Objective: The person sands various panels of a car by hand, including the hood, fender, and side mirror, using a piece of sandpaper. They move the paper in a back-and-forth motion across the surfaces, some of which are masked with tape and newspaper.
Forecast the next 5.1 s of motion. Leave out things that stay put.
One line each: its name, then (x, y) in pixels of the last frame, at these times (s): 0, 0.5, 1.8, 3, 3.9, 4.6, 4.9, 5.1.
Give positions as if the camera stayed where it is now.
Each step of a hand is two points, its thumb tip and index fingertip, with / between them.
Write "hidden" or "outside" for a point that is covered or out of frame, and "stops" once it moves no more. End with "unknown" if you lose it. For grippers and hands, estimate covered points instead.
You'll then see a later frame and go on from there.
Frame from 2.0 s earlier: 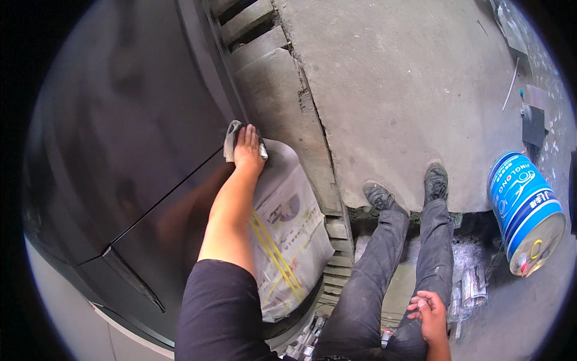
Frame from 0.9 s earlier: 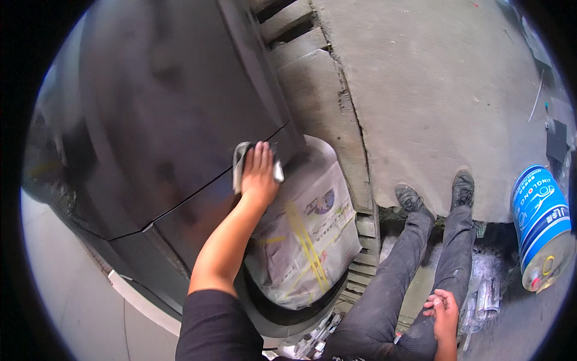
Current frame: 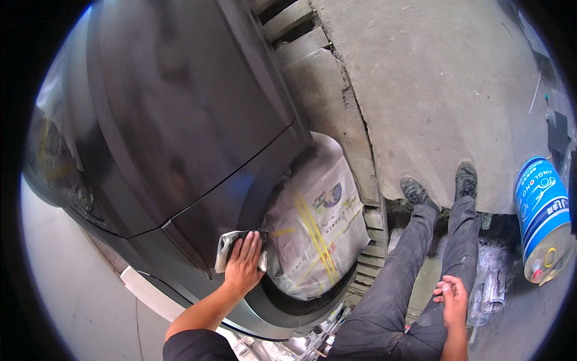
dark sandpaper with pale cloth backing: (239, 249) (286, 139) (246, 262) (314, 353) (361, 336) (377, 337) (385, 337) (374, 341)
left hand: (264, 268)/(259, 239) (305, 156)/(300, 133) (271, 269)/(260, 248) (304, 342)/(309, 344) (285, 311)/(265, 309) (280, 314)/(263, 314) (292, 314)/(271, 312) (301, 316)/(276, 310)
right hand: (446, 285)/(444, 279) (443, 288)/(442, 281) (460, 281)/(459, 274) outside/(314, 341) (356, 341)/(358, 333) (372, 341)/(376, 335) (383, 342)/(386, 336) (370, 345)/(374, 338)

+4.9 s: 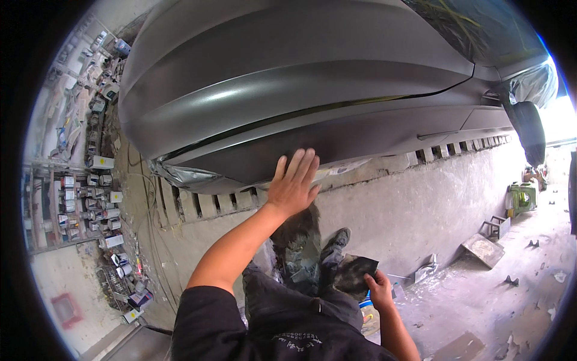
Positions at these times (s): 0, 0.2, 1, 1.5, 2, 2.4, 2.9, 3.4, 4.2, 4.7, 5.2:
dark sandpaper with pale cloth backing: (355, 275) (355, 274) (212, 263) (140, 258) (119, 226) (140, 236) (177, 255) (228, 204) (208, 197) (243, 188) (234, 188)
left hand: (317, 187)/(315, 159) (339, 205)/(344, 176) (187, 263)/(205, 253) (144, 273)/(138, 258) (127, 275)/(124, 243) (92, 213)/(99, 213) (137, 237)/(136, 236) (163, 219)/(163, 217) (171, 205)/(174, 198) stops
right hand: (365, 277)/(363, 274) (366, 272)/(363, 270) (218, 258)/(217, 254) (141, 280)/(150, 241) (131, 223)/(123, 220) (145, 246)/(144, 229) (180, 261)/(179, 252) (212, 201)/(238, 205) (192, 187)/(211, 195) (228, 182)/(254, 183) (224, 182)/(243, 186)

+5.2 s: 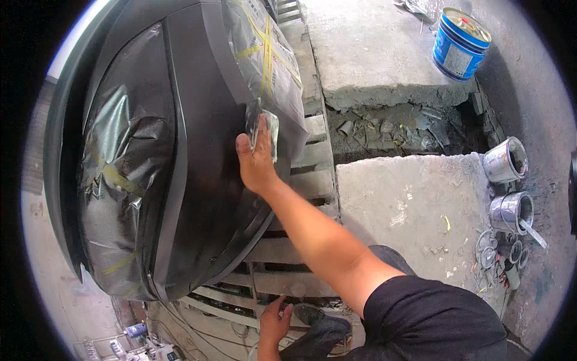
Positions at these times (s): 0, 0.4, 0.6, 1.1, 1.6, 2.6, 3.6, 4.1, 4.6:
dark sandpaper with pale cloth backing: (262, 131) (293, 193) (303, 134) (269, 237) (261, 245) (282, 299) (224, 276) (211, 276) (259, 255)
left hand: (291, 307)/(284, 297) (294, 309)/(286, 298) (296, 317)/(286, 306) (302, 319)/(291, 307) (302, 327)/(290, 316) (261, 299)/(269, 287) (217, 278)/(216, 266) (216, 272)/(214, 269) (268, 237)/(254, 241)
right hand: (241, 139)/(264, 117) (288, 188)/(282, 192) (299, 128)/(293, 141) (283, 212)/(264, 212) (272, 217)/(250, 214) (262, 265)/(263, 280) (347, 223)/(350, 226) (344, 237)/(348, 236) (357, 236)/(356, 235)

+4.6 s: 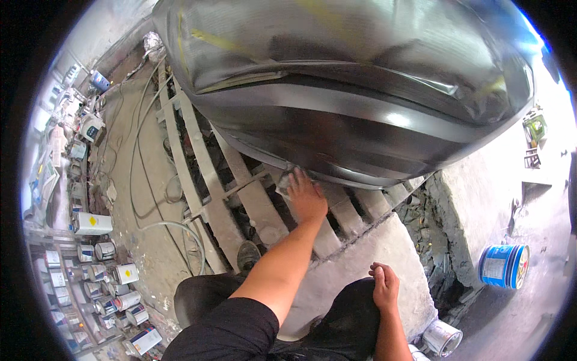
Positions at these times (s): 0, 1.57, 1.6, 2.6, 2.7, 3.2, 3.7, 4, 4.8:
dark sandpaper with pale cloth backing: (292, 183) (367, 185) (362, 186) (236, 139) (235, 140) (202, 120) (247, 119) (234, 108) (326, 104)
left hand: (318, 184)/(304, 170) (371, 200)/(381, 186) (367, 199)/(378, 186) (227, 128)/(233, 123) (227, 131)/(228, 126) (198, 105)/(211, 100) (277, 116)/(244, 110) (264, 111)/(241, 93) (334, 149)/(365, 132)
right hand: (380, 268)/(374, 266) (384, 288)/(383, 283) (384, 288)/(383, 283) (379, 269)/(378, 266) (377, 266)/(376, 264) (376, 260)/(375, 259) (367, 263)/(367, 260) (370, 266)/(371, 262) (386, 284)/(386, 278)

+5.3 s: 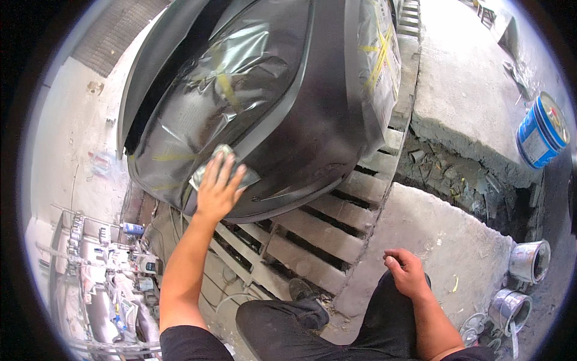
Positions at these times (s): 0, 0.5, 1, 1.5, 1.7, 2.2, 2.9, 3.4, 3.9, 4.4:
dark sandpaper with pale cloth backing: (222, 173) (287, 153) (263, 188) (234, 201) (227, 210) (194, 214) (203, 208) (229, 221) (181, 207) (206, 216)
left hand: (240, 189)/(244, 166) (313, 168)/(324, 146) (284, 202)/(296, 182) (250, 214)/(258, 201) (243, 218)/(253, 202) (207, 214)/(189, 210) (193, 209)/(201, 198) (219, 224)/(228, 214) (175, 201)/(173, 195) (217, 218)/(202, 206)
right hand: (388, 260)/(387, 254) (376, 267)/(374, 261) (368, 272)/(367, 265) (365, 271)/(366, 265) (360, 270)/(362, 265) (350, 282)/(356, 277) (354, 307)/(364, 304) (353, 302)/(361, 300) (353, 309)/(362, 306) (347, 309)/(357, 304)

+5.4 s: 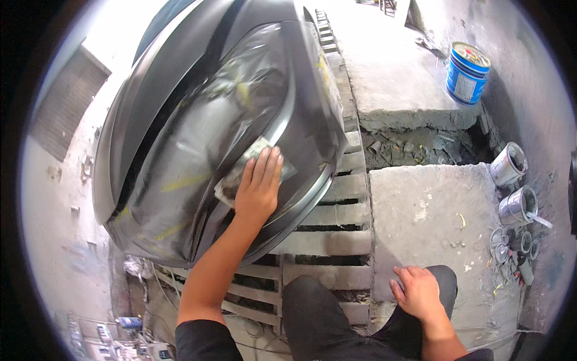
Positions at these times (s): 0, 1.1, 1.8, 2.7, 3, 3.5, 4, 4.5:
dark sandpaper with pale cloth backing: (252, 175) (268, 20) (269, 9) outside outside outside outside outside
left hand: (276, 179)/(276, 157) (296, 32)/(289, 18) (292, 18)/(284, 4) outside outside outside outside outside
right hand: (393, 283)/(398, 272) (455, 267)/(453, 268) (464, 182)/(461, 187) (461, 85)/(463, 97) (428, 30)/(431, 38) (407, 14)/(409, 19) (407, 10)/(410, 14) (386, 3)/(389, 8)

